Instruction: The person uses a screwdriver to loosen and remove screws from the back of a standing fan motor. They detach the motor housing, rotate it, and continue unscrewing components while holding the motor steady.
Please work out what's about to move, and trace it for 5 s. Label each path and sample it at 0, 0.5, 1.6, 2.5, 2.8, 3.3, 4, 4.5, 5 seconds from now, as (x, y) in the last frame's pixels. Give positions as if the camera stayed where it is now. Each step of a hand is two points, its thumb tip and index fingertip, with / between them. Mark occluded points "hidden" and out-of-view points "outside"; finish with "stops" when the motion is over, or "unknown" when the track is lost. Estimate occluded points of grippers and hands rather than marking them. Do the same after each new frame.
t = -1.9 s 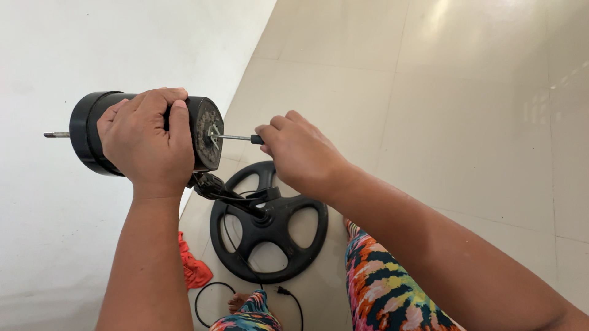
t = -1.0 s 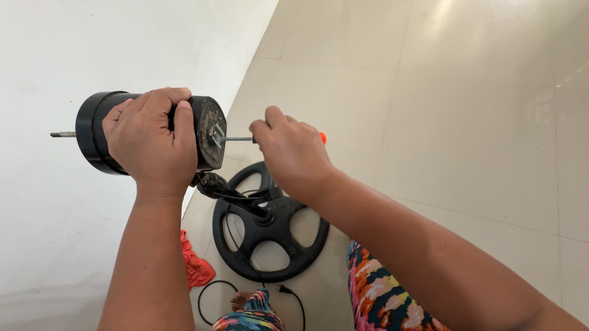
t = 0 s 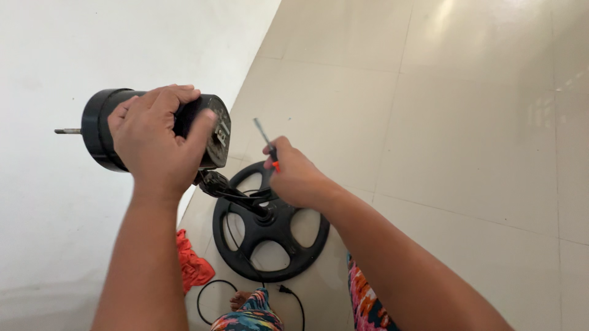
orange-handled screwdriver: (272, 154) (282, 156) (306, 148) (305, 145) (304, 144) (303, 151) (301, 154) stops
black standing fan with motor head: (155, 131) (155, 137) (185, 140) stops
left hand: (211, 117)/(197, 103) (219, 162)/(226, 138) (238, 147)/(241, 139) (254, 164)/(259, 86) (254, 168)/(256, 88) (255, 170)/(252, 94) (250, 165)/(255, 121) stops
right hand: (275, 176)/(266, 151) (280, 158)/(283, 149) (327, 150)/(329, 138) (330, 140)/(335, 135) (355, 128)/(332, 143) (338, 137)/(320, 143) (323, 151)/(321, 159) (319, 154)/(323, 162) (308, 155)/(313, 153)

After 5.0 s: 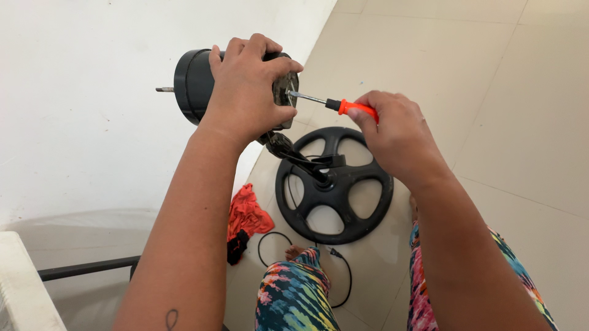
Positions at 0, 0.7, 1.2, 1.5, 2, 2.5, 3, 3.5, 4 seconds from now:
left hand: (290, 115)/(297, 74) (287, 112)/(295, 75) (286, 111)/(295, 76) (284, 110)/(292, 80) (284, 106)/(291, 83) (284, 107)/(291, 85) (283, 105)/(290, 87) (280, 108)/(296, 79) (280, 104)/(286, 95)
right hand: (350, 107)/(356, 106) (353, 109)/(365, 95) (347, 117)/(364, 108) (353, 106)/(359, 110) (339, 112)/(341, 102) (334, 123)/(348, 104) (330, 118)/(349, 111) (344, 114)/(347, 106) (345, 113)/(343, 100)

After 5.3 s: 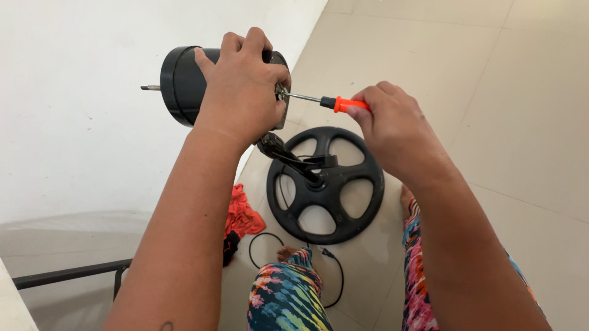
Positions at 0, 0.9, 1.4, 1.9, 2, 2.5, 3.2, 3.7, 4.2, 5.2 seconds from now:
right hand: (351, 104)/(358, 105) (335, 115)/(353, 103) (341, 111)/(344, 108) (330, 115)/(347, 114) (338, 111)/(340, 112) (333, 115)/(351, 106) (339, 118)/(342, 97) (337, 112)/(351, 103) (347, 111)/(350, 110) (341, 113)/(350, 104)

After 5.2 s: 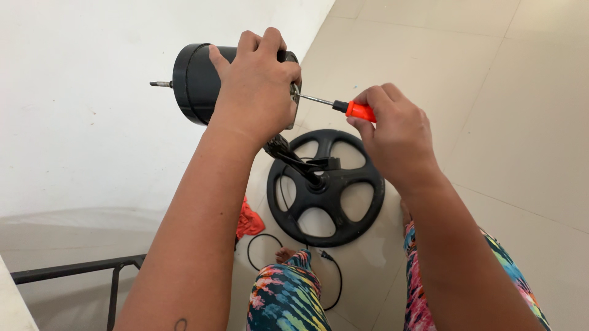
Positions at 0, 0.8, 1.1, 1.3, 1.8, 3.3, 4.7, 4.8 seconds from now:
orange-handled screwdriver: (348, 109) (342, 114) (348, 110) (354, 108) (364, 101) outside (368, 57) (361, 50)
black standing fan with motor head: (236, 85) (237, 85) (236, 82) (235, 83) (206, 64) stops
small metal bracket with screw: (294, 92) (296, 92) (302, 89) (307, 89) (273, 62) outside hidden hidden
left hand: (282, 98)/(292, 88) (296, 106)/(295, 87) (305, 106)/(301, 86) (310, 106)/(304, 84) (283, 76)/(268, 54) outside (305, 144)/(275, 132) (305, 144)/(279, 124)
right hand: (351, 117)/(360, 108) (343, 123)/(352, 113) (348, 119)/(360, 109) (353, 118)/(366, 106) (359, 111)/(372, 98) outside (327, 87)/(358, 83) (322, 83)/(352, 75)

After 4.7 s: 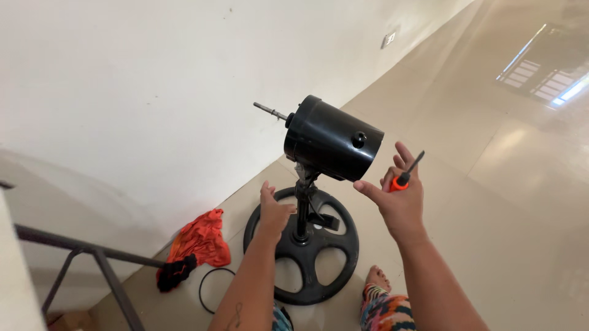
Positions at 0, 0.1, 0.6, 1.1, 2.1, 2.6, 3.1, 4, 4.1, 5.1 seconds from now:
orange-handled screwdriver: (403, 179) (399, 170) (403, 160) (410, 168) (400, 175) (405, 182) (410, 180) (374, 223) (371, 227) (357, 216)
black standing fan with motor head: (331, 140) (331, 140) (321, 122) (326, 128) (297, 151) (310, 171) (317, 169) (336, 131) (336, 132) (340, 128)
left hand: (294, 208)/(268, 182) (293, 207)/(275, 175) (303, 200)/(297, 181) (307, 203)/(301, 179) (276, 175)/(314, 73) (281, 168)/(333, 89) (283, 170)/(328, 77) (294, 207)/(289, 167) (297, 209)/(296, 171) (320, 194)/(308, 176)
right hand: (357, 182)/(385, 194) (353, 176)/(381, 183) (349, 169)/(370, 131) (359, 172)/(385, 179) (352, 180)/(378, 191) (356, 184)/(379, 190) (357, 186)/(381, 143) (349, 214)/(358, 233) (346, 217)/(354, 233) (335, 210)/(346, 223)

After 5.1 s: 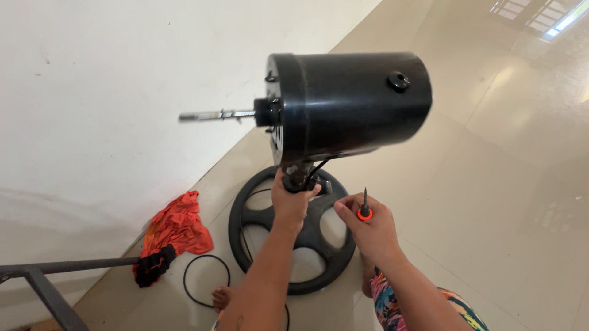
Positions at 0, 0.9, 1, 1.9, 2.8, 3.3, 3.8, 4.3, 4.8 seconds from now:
orange-handled screwdriver: (365, 211) (383, 211) (382, 210) (376, 208) (374, 210) (404, 205) (380, 195) (362, 189) (362, 186)
black standing fan with motor head: (345, 106) (291, 91) (290, 94) (295, 106) (297, 112) (303, 106) (314, 103) stops
left hand: (318, 185)/(302, 164) (321, 169)/(294, 177) (321, 169)/(291, 175) (325, 194)/(310, 184) (343, 53)/(324, 43) (329, 53)/(318, 35) (322, 52)/(325, 42) (321, 48)/(320, 40) (323, 48)/(321, 38)
right hand: (338, 205)/(351, 219) (355, 205)/(357, 209) (354, 205)/(357, 210) (351, 203)/(354, 211) (351, 214)/(366, 231) (397, 228)/(400, 204) (397, 221)/(395, 198) (383, 209)/(381, 195) (386, 206)/(381, 193)

